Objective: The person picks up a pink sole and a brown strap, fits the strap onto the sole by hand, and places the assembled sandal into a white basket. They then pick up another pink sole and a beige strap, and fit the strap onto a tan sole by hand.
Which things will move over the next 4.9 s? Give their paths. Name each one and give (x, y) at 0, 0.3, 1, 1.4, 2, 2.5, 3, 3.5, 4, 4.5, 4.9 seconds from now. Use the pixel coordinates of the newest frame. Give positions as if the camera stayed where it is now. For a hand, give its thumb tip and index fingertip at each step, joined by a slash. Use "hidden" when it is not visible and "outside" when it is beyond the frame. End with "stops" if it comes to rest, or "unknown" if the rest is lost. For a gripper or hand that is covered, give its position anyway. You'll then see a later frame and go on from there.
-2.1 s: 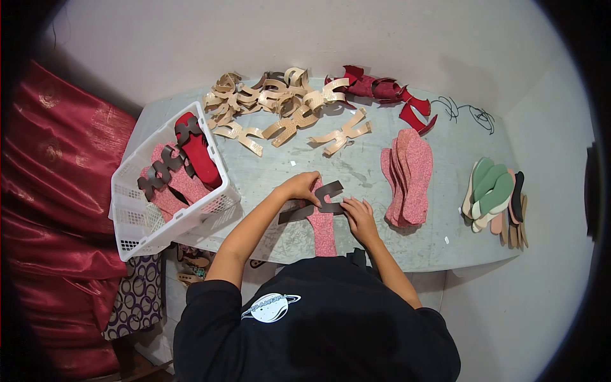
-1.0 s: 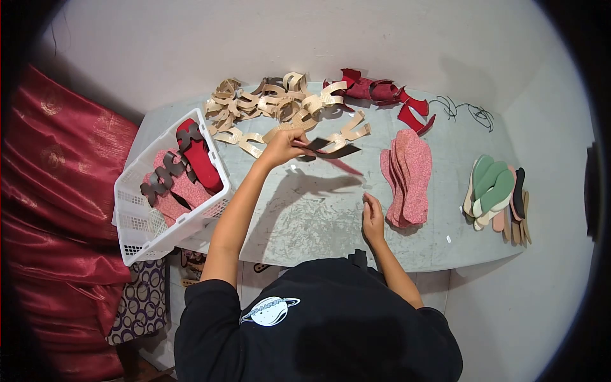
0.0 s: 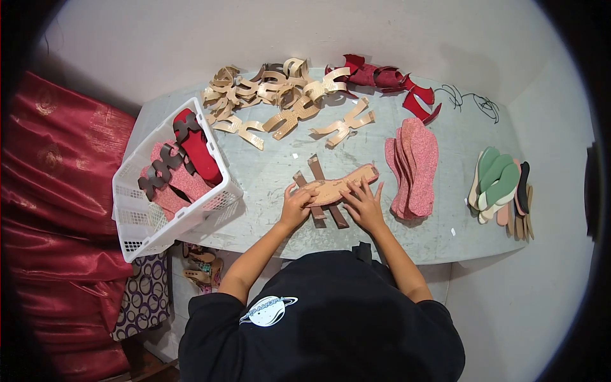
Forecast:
left hand: (310, 202)/(313, 201) (307, 203)/(313, 197) (302, 209)/(313, 202) (312, 220)/(314, 201) (313, 218)/(311, 195) (313, 217)/(312, 197) (310, 210)/(309, 198) stops
right hand: (346, 206)/(343, 190) (338, 206)/(331, 190) (333, 213)/(325, 203) (332, 215)/(325, 204) (333, 215)/(326, 203) (333, 217)/(325, 205) (336, 219)/(325, 207) (331, 214)/(324, 203) (321, 219)/(316, 199) (325, 226)/(314, 199) (331, 234)/(313, 200)

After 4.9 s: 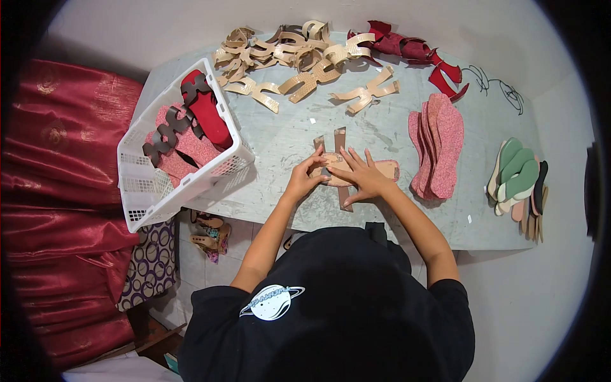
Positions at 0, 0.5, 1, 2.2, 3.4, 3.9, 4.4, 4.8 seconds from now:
left hand: (328, 179)/(326, 161) (329, 179)/(325, 159) (311, 141)/(306, 131) (320, 148)/(321, 145) (320, 171)/(320, 156) (323, 176)/(322, 161) (322, 173)/(322, 163) (323, 178)/(326, 164)

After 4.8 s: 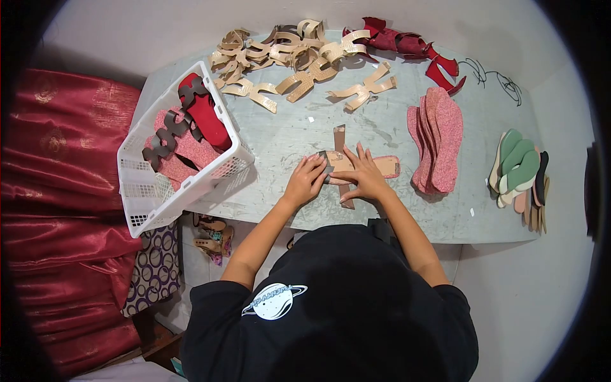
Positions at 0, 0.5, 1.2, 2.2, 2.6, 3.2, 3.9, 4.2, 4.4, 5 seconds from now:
right hand: (344, 203)/(332, 175) (344, 201)/(335, 170) (342, 140)/(340, 117) (337, 150)/(340, 148) (332, 172)/(333, 166) (334, 178)/(333, 171) stops

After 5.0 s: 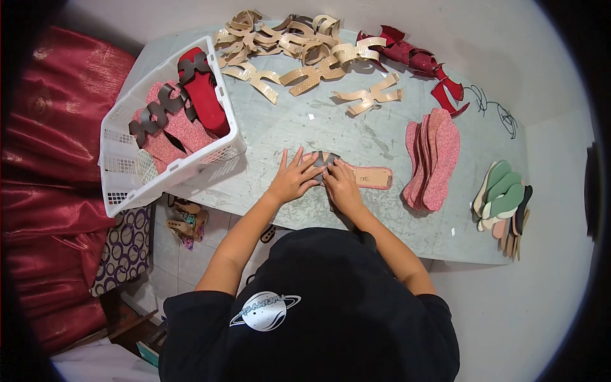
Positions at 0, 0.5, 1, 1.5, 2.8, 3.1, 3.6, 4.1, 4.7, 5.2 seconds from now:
left hand: (316, 184)/(324, 168) (316, 183)/(323, 169) (316, 184)/(323, 170) (316, 184)/(322, 169) (317, 183)/(321, 170) (317, 184)/(321, 170) (319, 186)/(324, 168) (321, 187)/(326, 168) (328, 179)/(331, 161) (324, 169)/(334, 157)
right hand: (325, 182)/(324, 172) (350, 200)/(341, 187) (345, 203)/(335, 185) (337, 208)/(334, 201) (331, 174)/(337, 171) (330, 171)/(343, 148) (330, 173)/(351, 138) (328, 187)/(328, 171) (334, 178)/(332, 170) (343, 172)/(343, 164)

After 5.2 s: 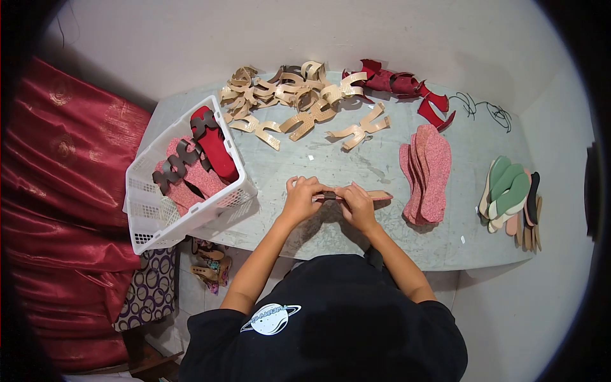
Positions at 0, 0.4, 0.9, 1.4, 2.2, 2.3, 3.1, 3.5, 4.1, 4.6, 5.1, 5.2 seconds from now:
pink sole with tan underside: (346, 196) (334, 196) (329, 195) (286, 200) (196, 227) (195, 227) (168, 198) (184, 199) stops
dark brown H-shaped strap: (327, 196) (326, 194) (322, 189) (276, 181) (176, 216) (175, 215) (148, 185) (170, 189) (173, 186) (172, 191) stops
white plastic basket: (189, 176) (189, 176) (189, 176) (189, 176) (181, 184) (181, 185) (188, 189) stops
left hand: (322, 200)/(330, 189) (318, 208)/(321, 193) (318, 194)/(322, 185) (278, 187)/(268, 180) (175, 222)/(168, 220) (174, 220)/(167, 219) (148, 185)/(142, 185) (172, 191)/(167, 192) (177, 187)/(162, 193) (199, 174)/(163, 167) (355, 170)/(344, 133) (384, 189)/(382, 151)
right hand: (340, 201)/(338, 193) (333, 197)/(337, 192) (331, 189)/(336, 185) (288, 182)/(291, 179) (224, 203)/(212, 194) (223, 202)/(215, 194) (241, 197)/(229, 186) (227, 223)/(209, 210) (228, 224)/(208, 213) (258, 189)/(245, 171) (388, 161)/(392, 145) (418, 173)/(428, 159)

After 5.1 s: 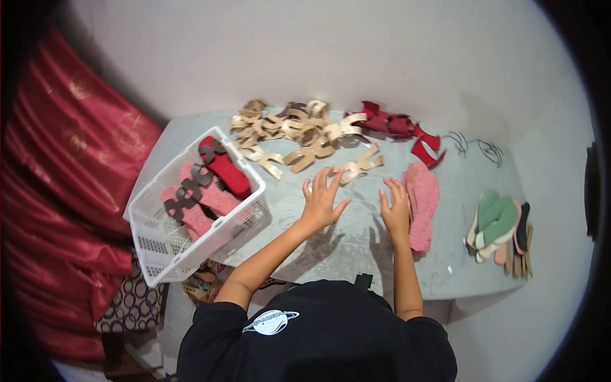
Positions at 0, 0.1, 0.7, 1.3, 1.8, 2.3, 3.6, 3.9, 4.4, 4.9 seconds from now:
pink speckled sole: (423, 206) (423, 206) (423, 209) (402, 192) (331, 197) (331, 207) stops
dark brown H-shaped strap: (292, 108) (292, 108) (292, 108) (292, 108) (292, 108) (292, 108) (282, 83) (301, 97) (328, 146) (342, 176)
left hand: (348, 202)/(340, 168) (374, 220)/(373, 186) (390, 250)/(400, 221) (366, 221)/(371, 193) (317, 171)/(310, 153) (297, 128)/(293, 124) (271, 69)/(267, 67) (289, 74)/(283, 66) (339, 127)/(340, 107) (355, 160)/(359, 136)
right hand: (378, 195)/(382, 181) (405, 206)/(415, 194) (403, 242)/(427, 231) (391, 229)/(414, 213) (331, 213)/(341, 191) (312, 185)/(315, 172) (321, 179)/(320, 169) (337, 168)/(336, 160) (365, 129)/(363, 122) (362, 156)/(363, 155)

